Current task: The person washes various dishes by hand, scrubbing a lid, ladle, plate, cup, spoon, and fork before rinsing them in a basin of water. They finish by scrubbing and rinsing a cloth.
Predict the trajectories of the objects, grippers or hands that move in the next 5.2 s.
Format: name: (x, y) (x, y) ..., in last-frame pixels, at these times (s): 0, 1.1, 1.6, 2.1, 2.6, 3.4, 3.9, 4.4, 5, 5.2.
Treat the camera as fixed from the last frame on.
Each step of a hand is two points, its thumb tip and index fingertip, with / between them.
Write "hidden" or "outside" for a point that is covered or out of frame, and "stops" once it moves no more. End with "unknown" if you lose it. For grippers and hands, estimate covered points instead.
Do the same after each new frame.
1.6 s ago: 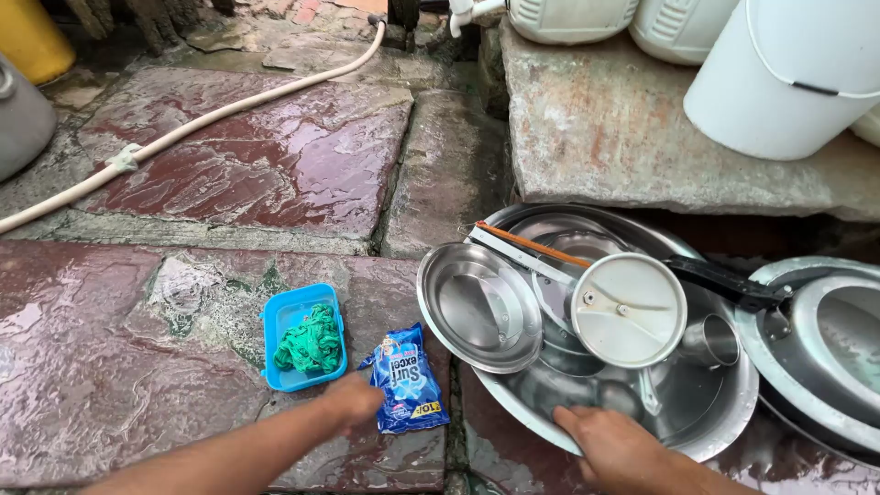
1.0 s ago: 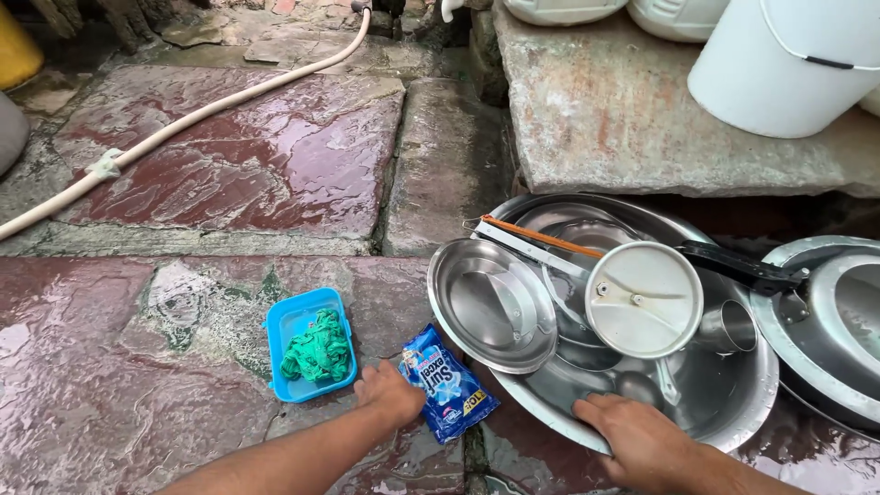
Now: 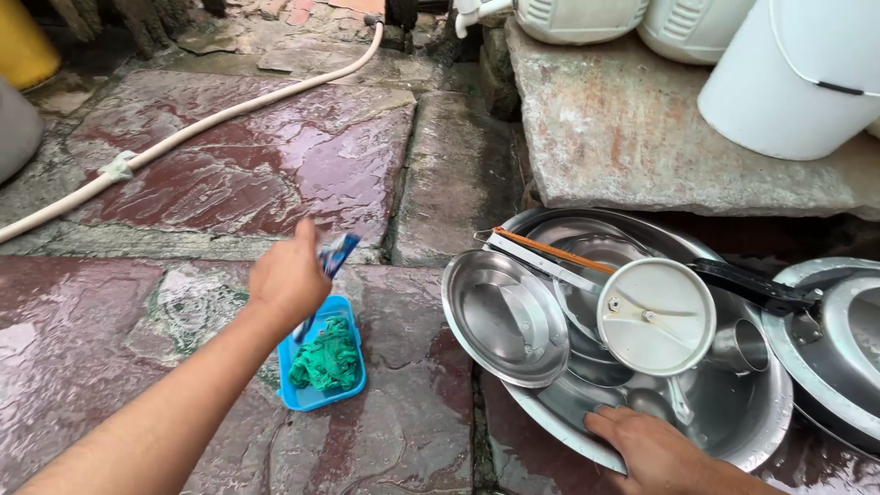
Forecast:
blue Surf Excel detergent packet: (327, 272) (313, 344) (337, 343) (361, 308) (485, 147) (607, 168) (600, 144) (632, 80) (579, 105) (579, 105)
blue plastic tub with green scrubber: (322, 357) (322, 357) (355, 358) (375, 339) (510, 177) (633, 188) (675, 187) (655, 161) (622, 135) (622, 135)
large steel basin: (635, 346) (635, 346) (635, 346) (635, 346) (635, 346) (635, 346) (635, 346) (635, 346) (611, 346) (616, 344)
left hand: (315, 263)/(311, 238) (301, 370)/(296, 374) (327, 370)/(317, 370) (339, 323)/(340, 318) (467, 174)/(460, 177) (600, 189)/(584, 195) (610, 179)/(605, 180) (639, 99)/(636, 117) (494, 259)/(488, 244) (485, 269)/(481, 255)
right hand: (613, 476)/(590, 432) (606, 469)/(592, 433) (612, 476)/(591, 434) (617, 480)/(605, 441) (624, 486)/(608, 444) (605, 442)/(592, 432) (690, 302)/(681, 295) (689, 179)/(692, 193) (582, 423)/(588, 431) (574, 416)/(574, 435)

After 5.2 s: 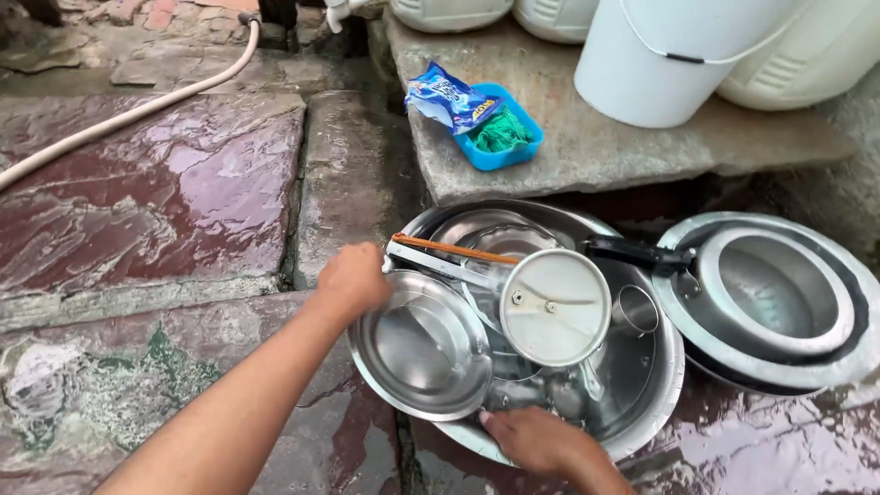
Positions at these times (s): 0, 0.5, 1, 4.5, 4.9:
large steel basin: (523, 337) (536, 389) (543, 391) stops
round steel plate: (419, 344) (425, 397) (393, 440) (341, 400) (335, 397)
left hand: (379, 287)/(375, 271) (379, 361)/(377, 344) (340, 482)/(351, 388) (243, 392)/(249, 386) (304, 406)/(307, 388)

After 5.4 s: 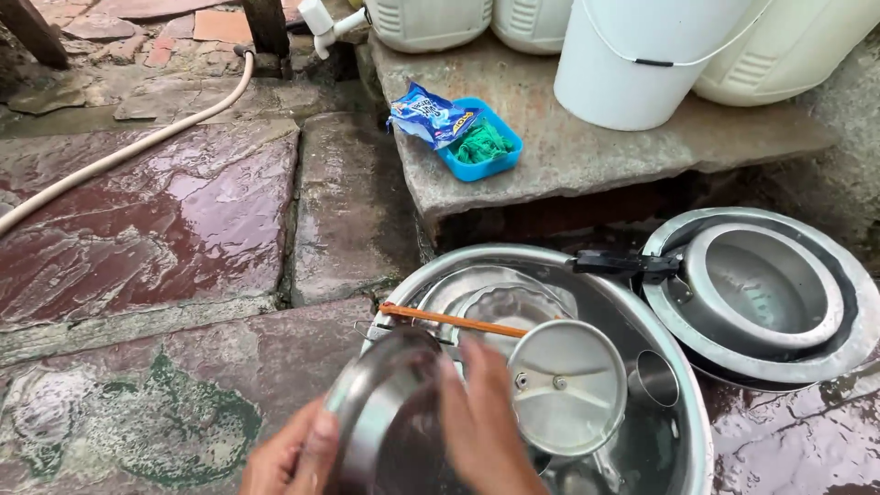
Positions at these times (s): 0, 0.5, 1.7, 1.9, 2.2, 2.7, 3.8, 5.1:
round steel plate: (392, 419) (350, 406) (372, 468) (384, 481) (342, 465) (317, 433) (252, 432) (252, 452)
small fluted steel bowl: hidden hidden hidden hidden hidden hidden (475, 424) (448, 424)
left hand: (319, 426)/(329, 402) (275, 408)/(291, 395) (307, 448)/(313, 385) (335, 492)/(332, 398) (310, 479)/(301, 385) (249, 413)/(247, 373) (199, 462)/(196, 453) (397, 384)/(423, 362)
right hand: (449, 384)/(455, 360) (351, 453)/(313, 432) (312, 404)/(325, 365) (365, 361)/(365, 349) (383, 358)/(393, 328) (264, 424)/(271, 395) (478, 461)/(485, 446) (440, 477)/(410, 435)

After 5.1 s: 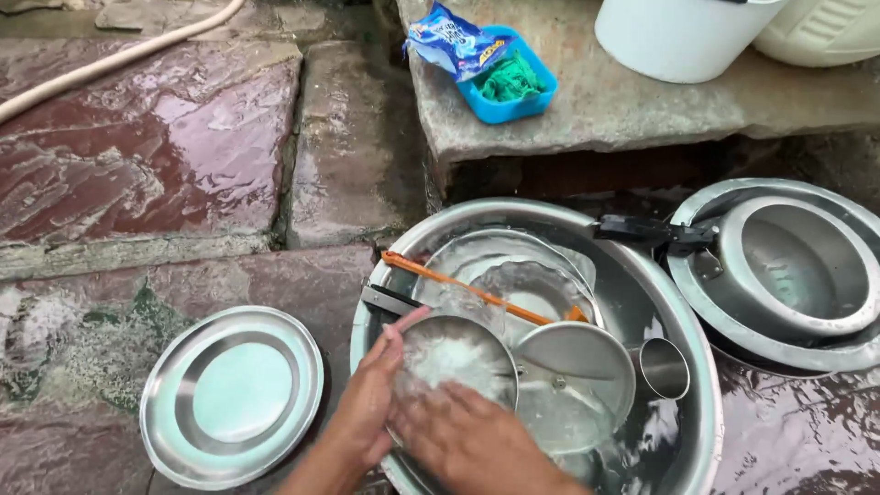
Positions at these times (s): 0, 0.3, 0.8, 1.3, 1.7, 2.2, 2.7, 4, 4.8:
small fluted steel bowl: (451, 378) (451, 392) (483, 359) (456, 411) (287, 343) (233, 385) stops
pressure cooker lid with long handle: (571, 388) (571, 388) (571, 388) (571, 388) (561, 401) (528, 415) (467, 407) (459, 402) (461, 398)
left hand: (397, 333)/(427, 312) (399, 338)/(433, 322) (512, 370)/(527, 347) (414, 333)/(425, 348) (298, 325)/(279, 351) (340, 388)/(331, 374) (411, 386)/(378, 391) (423, 346)/(413, 350) (420, 344)/(416, 346)
right hand: (439, 432)/(409, 388) (434, 448)/(419, 417) (536, 366)/(519, 347) (525, 405)/(503, 391) (549, 376)/(550, 347) (565, 349)/(560, 328) (495, 384)/(492, 358) (433, 375)/(437, 358) (459, 370)/(465, 348)

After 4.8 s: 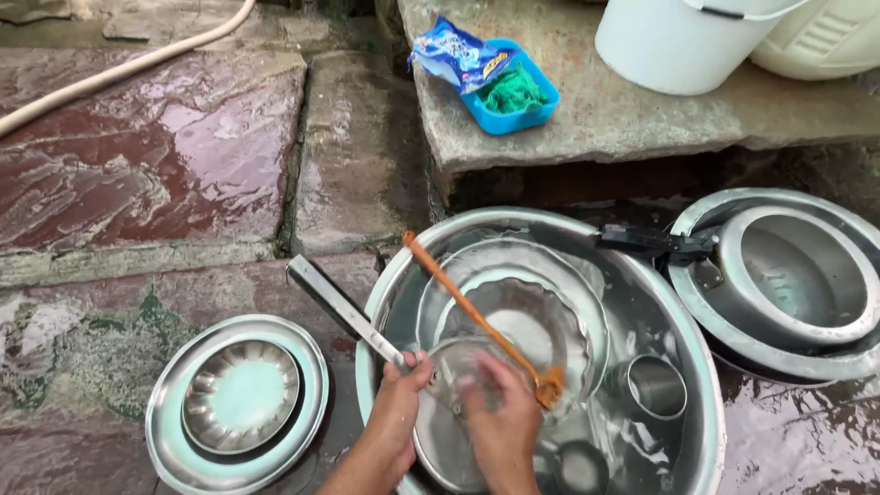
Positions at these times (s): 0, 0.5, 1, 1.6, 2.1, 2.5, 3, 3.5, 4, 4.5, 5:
pressure cooker lid with long handle: (467, 412) (475, 405) (475, 410) (470, 409) (464, 398) (490, 434) (440, 439) (433, 401) (450, 378) (473, 382) (411, 364)
left hand: (425, 359)/(422, 361) (431, 365)/(427, 362) (430, 365)/(421, 367) (420, 361)/(415, 363) (421, 376)/(406, 361) (438, 389)/(435, 379) (416, 412)/(407, 341) (437, 406)/(383, 327) (450, 411)/(435, 355) (458, 426)/(466, 368) (363, 402)/(368, 336)
right hand: (464, 385)/(470, 362) (434, 442)/(449, 389) (451, 407)/(453, 370) (433, 420)/(437, 382) (465, 467)/(449, 439) (556, 391)/(550, 379) (575, 438)/(563, 432) (459, 412)/(460, 385) (559, 426)/(532, 421) (616, 394)/(605, 397) (613, 369)/(581, 353)

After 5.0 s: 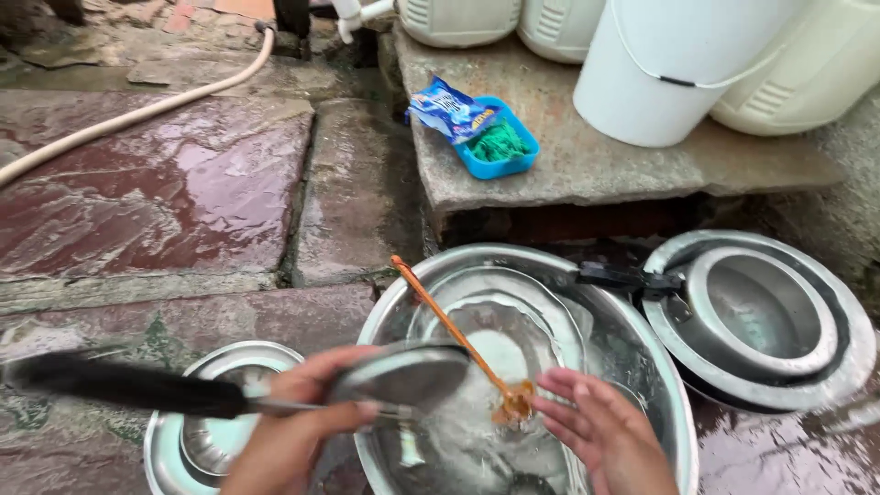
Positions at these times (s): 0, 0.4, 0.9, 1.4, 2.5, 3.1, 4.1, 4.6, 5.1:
pressure cooker lid with long handle: (401, 381) (166, 392) (214, 401) (262, 410) stops
orange wooden churner whisk: (461, 338) (461, 331) (458, 325) (419, 340) (475, 392) (489, 409) (456, 421) (470, 376) (466, 333)
left hand: (359, 414)/(365, 357) (105, 439)/(133, 411) unknown
right hand: (581, 387)/(555, 375) (533, 406)/(522, 393) (513, 397)/(518, 373) (514, 369)/(514, 350) (515, 321)/(494, 329) (518, 386)/(518, 378) (534, 371)/(507, 352) (538, 372)/(530, 350) (551, 318)/(525, 323)

